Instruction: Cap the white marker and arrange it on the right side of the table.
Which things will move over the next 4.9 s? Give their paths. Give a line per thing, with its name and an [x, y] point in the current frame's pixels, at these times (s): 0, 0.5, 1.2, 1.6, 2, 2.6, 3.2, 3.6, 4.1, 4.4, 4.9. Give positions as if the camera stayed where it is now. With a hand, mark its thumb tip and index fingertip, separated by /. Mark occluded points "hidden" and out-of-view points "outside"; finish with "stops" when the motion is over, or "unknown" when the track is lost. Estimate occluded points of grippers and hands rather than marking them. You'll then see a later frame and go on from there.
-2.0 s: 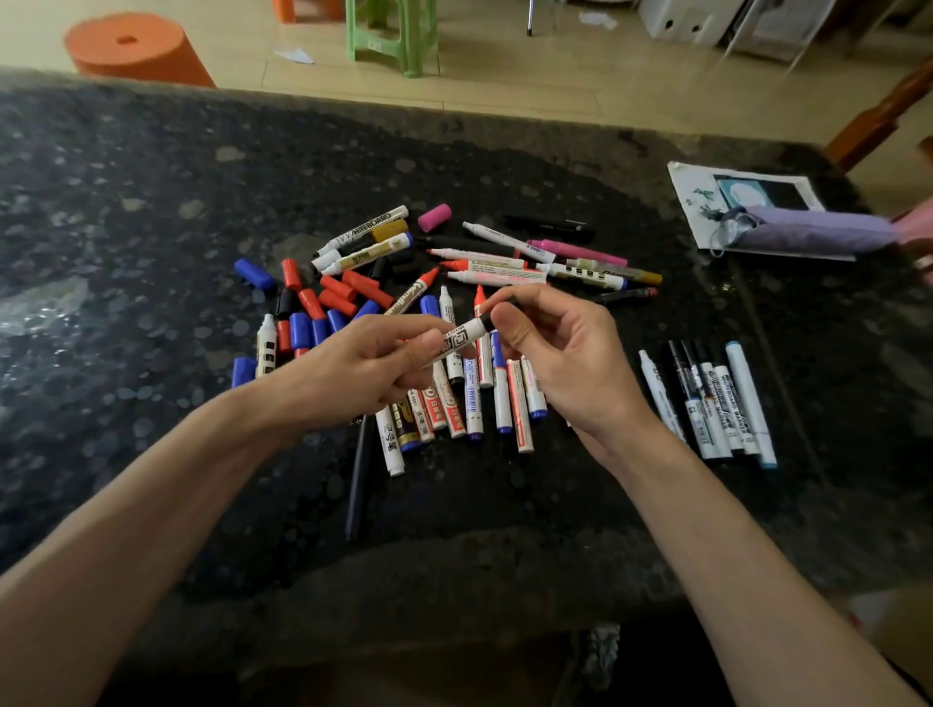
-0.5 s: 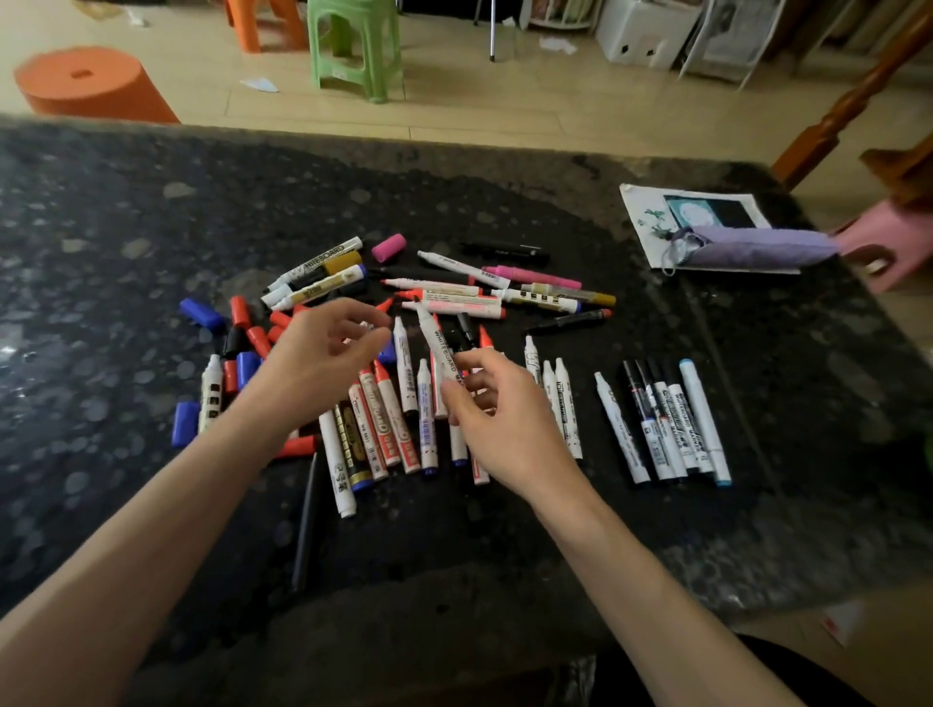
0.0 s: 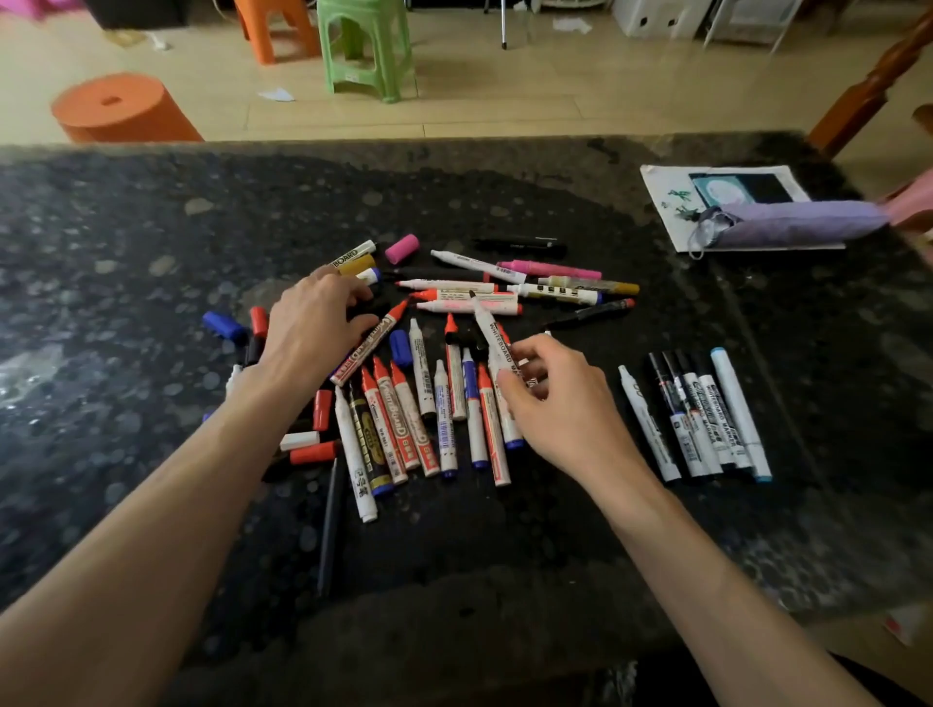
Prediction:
white whiteboard marker: [499, 347] [485, 359] [472, 363] [471, 373] [477, 377] [528, 348] [512, 359] [498, 357] [504, 352] [497, 350] [487, 369]
black marker cap: hidden [386, 330] [404, 364] [422, 366] [429, 367] [461, 341] hidden hidden hidden hidden hidden
black marker cap: hidden hidden hidden hidden hidden hidden [364, 300] [365, 298] [396, 299] [418, 336] [427, 360]
left hand: [369, 313]/[365, 289] [387, 346]/[394, 314] [401, 377]/[412, 354] [408, 368]/[426, 354] [414, 366]/[437, 354] [363, 366]/[378, 362] [353, 309]/[352, 287] [354, 303]/[333, 289] [404, 291]/[404, 287] [412, 342]/[421, 332] [415, 369]/[424, 359]
right hand: [502, 364]/[506, 341] [496, 370]/[492, 345] [500, 371]/[480, 343] [483, 377]/[475, 348] [492, 377]/[484, 349] [551, 352]/[540, 332] [513, 361]/[510, 342] [500, 360]/[497, 340] [506, 355]/[503, 334] [504, 355]/[497, 331] [486, 372]/[477, 341]

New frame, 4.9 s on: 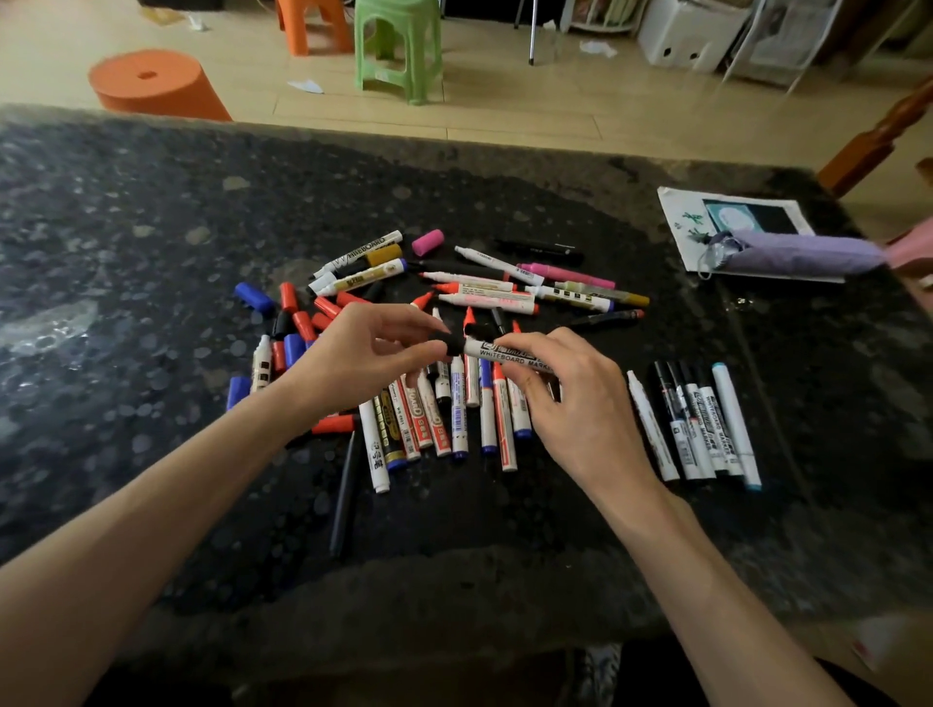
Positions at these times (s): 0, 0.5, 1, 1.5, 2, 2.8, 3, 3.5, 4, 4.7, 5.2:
white whiteboard marker: [510, 356] [506, 355] [617, 404] [663, 429] stops
slim white marker: [652, 426] [652, 426] [652, 426] [652, 426] [627, 418] [382, 351] [383, 352] [420, 351] [464, 357] [519, 347] [498, 357]
black marker cap: [486, 337] [486, 337] [486, 337] [486, 337] [486, 337] [482, 330] [471, 303] [497, 348] [524, 352] [586, 334] [568, 342]
black marker cap: [452, 344] [462, 336] [562, 356] [640, 372] stops
left hand: [441, 352]/[450, 343] [445, 335]/[466, 329] [474, 335]/[489, 300] [474, 354]/[501, 339] [487, 374]/[510, 355] [390, 358]/[402, 348] [393, 361]/[408, 342] [423, 357]/[440, 337] [467, 359]/[484, 344] [523, 341]/[544, 328] [505, 340]/[525, 319]
right hand: [507, 360]/[500, 332] [513, 361]/[512, 328] [586, 384]/[595, 372] [650, 404]/[665, 406] [614, 399]/[627, 411] [474, 335]/[478, 305] [470, 314]/[469, 297] [502, 359]/[498, 330] [527, 358]/[519, 330] [583, 340]/[574, 318] [562, 345]/[555, 322]

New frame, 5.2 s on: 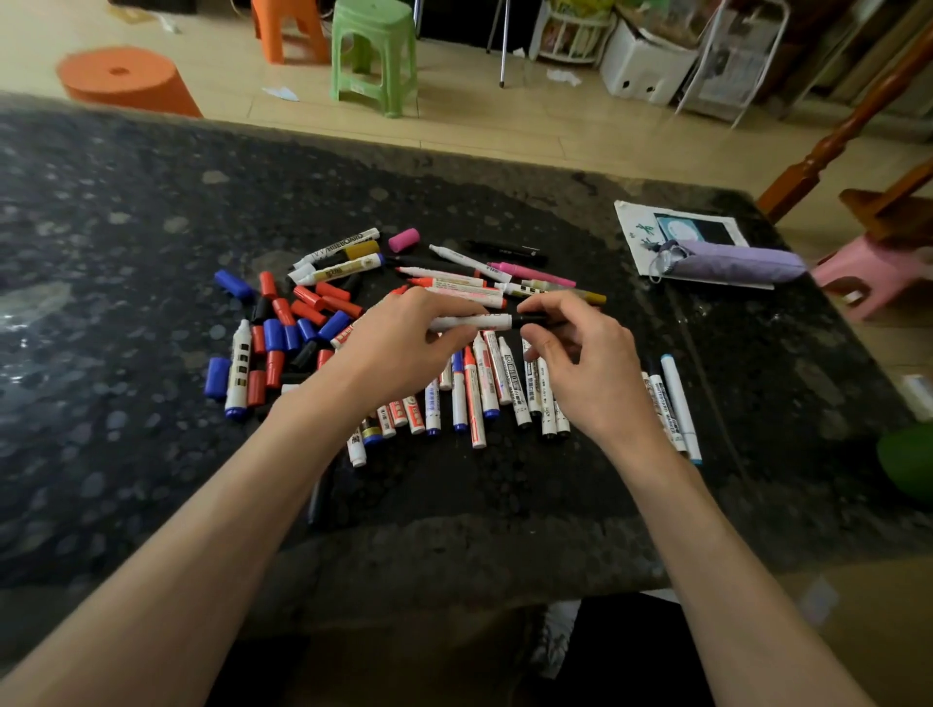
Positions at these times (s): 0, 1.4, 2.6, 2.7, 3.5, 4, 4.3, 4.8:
slim white marker: [469, 322] [575, 357] [588, 411] stops
white whiteboard marker: [560, 408] [560, 408] [551, 366] [510, 356] [354, 320] [387, 334] [415, 340] [426, 345]
black marker cap: [531, 319] [631, 313] hidden hidden [582, 364] stops
black marker cap: hidden hidden hidden hidden [469, 321] [478, 325] [482, 341] [483, 344]
left hand: [475, 319]/[494, 302] [489, 358]/[492, 328] [450, 338]/[463, 330] [478, 356]/[481, 347] [368, 320]/[370, 317] [404, 337]/[413, 324] [430, 343]/[441, 334] [441, 344]/[457, 340]
right hand: [526, 324]/[520, 304] [619, 318]/[613, 302] [543, 359]/[555, 366] [510, 345]/[515, 351] [461, 328]/[461, 298] [482, 332]/[472, 312] [485, 349]/[479, 331] [482, 347]/[473, 328]

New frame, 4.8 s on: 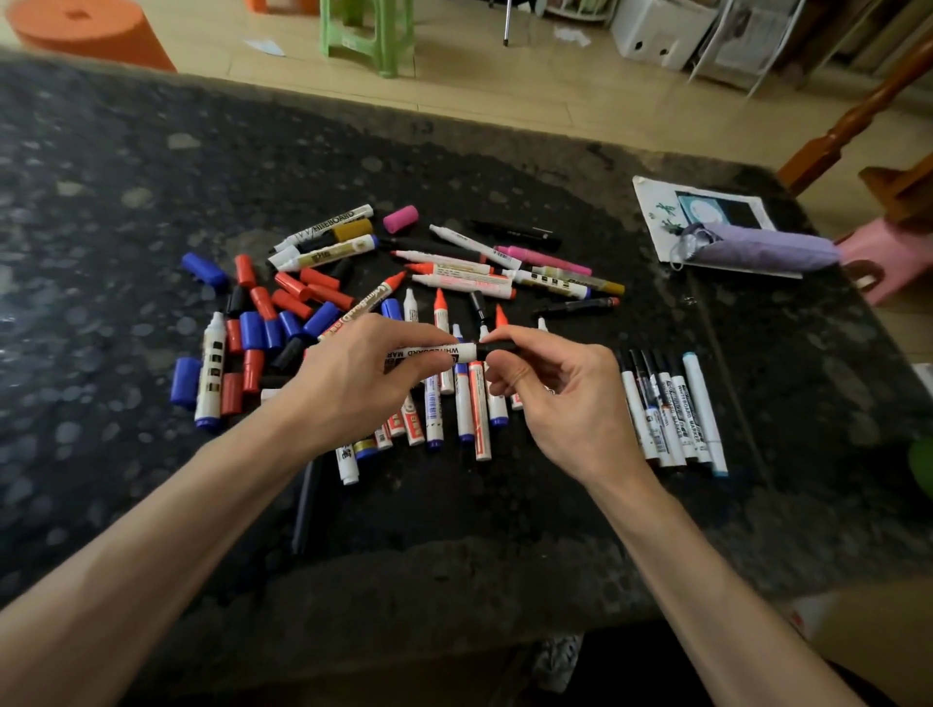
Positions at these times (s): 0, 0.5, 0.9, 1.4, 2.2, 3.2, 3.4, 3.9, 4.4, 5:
white whiteboard marker: [429, 353] [450, 359] [395, 353] [230, 264] [157, 328] [169, 338] [196, 343] [311, 331] [331, 342] [258, 325]
black marker cap: [496, 350] [507, 347] [465, 342] [477, 341] [469, 327] stops
black pen cap: [287, 354] [287, 354] [287, 354] [287, 354] [281, 353] [358, 330] [381, 338] [414, 335] [423, 338] [370, 448]
left hand: [446, 349]/[464, 343] [457, 353]/[463, 384] [422, 333]/[419, 388] [256, 255]/[272, 303] [222, 327]/[217, 348] [229, 345]/[241, 341] [254, 342]/[281, 347] [354, 333]/[368, 333] [381, 333]/[388, 358] [287, 323]/[277, 343]
right hand: [493, 353]/[484, 332] [499, 351]/[490, 344] [465, 342]/[456, 331] [462, 359]/[459, 334] [291, 365]/[277, 336] [347, 327]/[327, 319] [381, 347]/[356, 324] [422, 344]/[409, 320] [429, 343]/[418, 316] [333, 454]/[338, 458]

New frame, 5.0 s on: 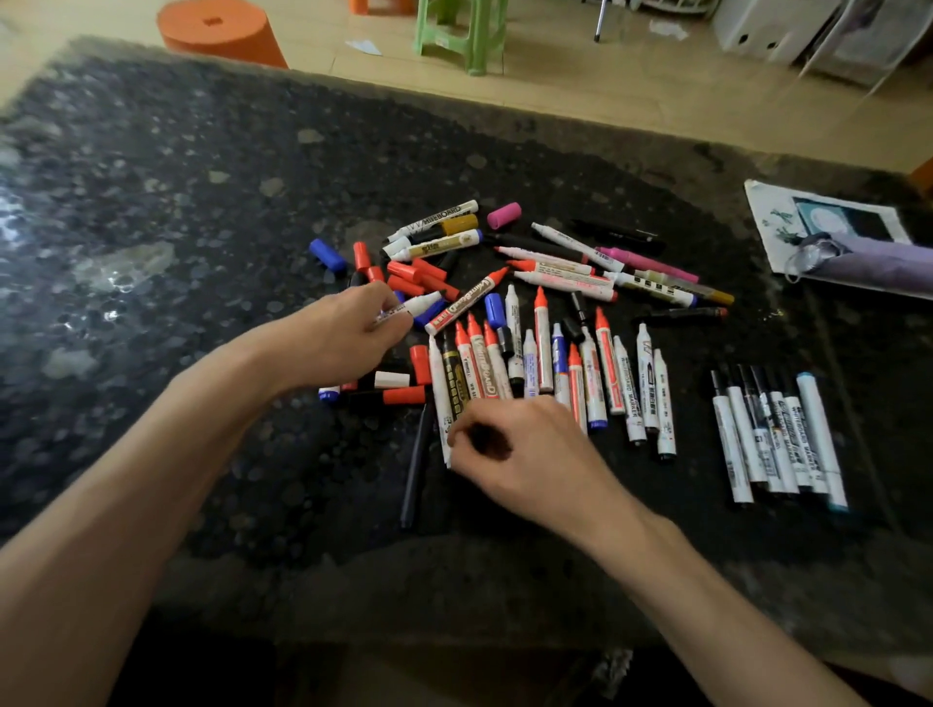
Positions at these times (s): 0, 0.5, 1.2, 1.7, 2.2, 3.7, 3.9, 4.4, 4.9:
white whiteboard marker: [399, 311] [379, 298] [474, 326] [492, 298] [497, 307] [521, 302] [524, 303] [524, 322] [547, 322]
long black pen: [415, 466] [417, 465] [548, 321] [557, 303] [566, 331] [594, 342] [605, 340] [596, 349] [598, 347]
black pen cap: [478, 436] hidden hidden [665, 319] [673, 329] [681, 341] [692, 338] [690, 341] [707, 320]
left hand: [410, 310]/[399, 329] [379, 305]/[425, 297] [542, 364]/[532, 329] [510, 318]/[547, 308] [518, 336]/[557, 323] [544, 338]/[572, 336] [551, 335]/[583, 338] [549, 345]/[566, 370] [572, 332]/[593, 356]
right hand: [447, 438]/[448, 443] [390, 441]/[434, 465] [547, 317]/[523, 349] [662, 309]/[632, 311] [646, 339]/[653, 311] [645, 351]/[641, 323] [657, 346]/[654, 319] [657, 344]/[645, 327] [657, 328]/[625, 327]

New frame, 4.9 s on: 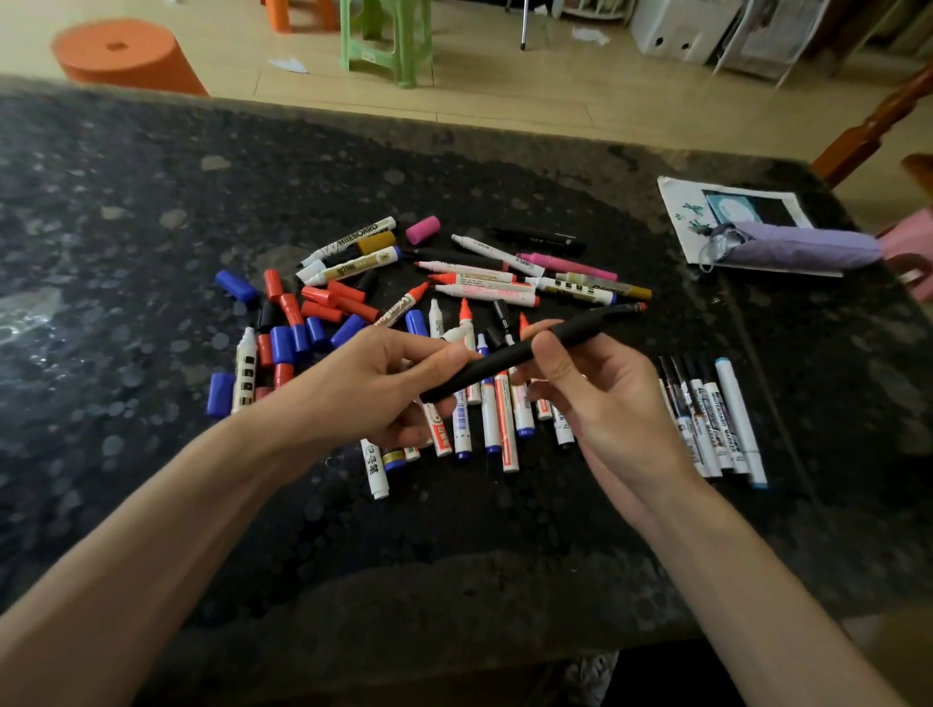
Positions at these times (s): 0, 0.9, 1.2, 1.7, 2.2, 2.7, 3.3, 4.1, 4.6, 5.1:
white whiteboard marker: [445, 340] [424, 326] [406, 313] [406, 310] [416, 321] [405, 316] [384, 310] [217, 353] [284, 356] [376, 351]
long black pen: [503, 359] [519, 386] [562, 395] [577, 387] [646, 423] [644, 429] [647, 439] [630, 427] stops
black marker cap: hidden hidden hidden hidden hidden hidden hidden [283, 437] [407, 337] [452, 344]
left hand: [468, 348]/[497, 369] [475, 352]/[485, 340] [452, 317]/[466, 310] [442, 312]/[466, 313] [441, 336]/[476, 330] [434, 335]/[471, 323] [387, 324]/[406, 255] [243, 354]/[256, 349] [309, 356]/[326, 343] [407, 359]/[423, 341]
right hand: [548, 336]/[525, 336] [491, 389]/[482, 389] [542, 312]/[566, 404] [582, 334]/[550, 372] [620, 389]/[649, 397] [634, 382]/[637, 376] [630, 359]/[639, 343] [272, 448]/[287, 416] [411, 343]/[413, 323] [458, 361]/[457, 332]

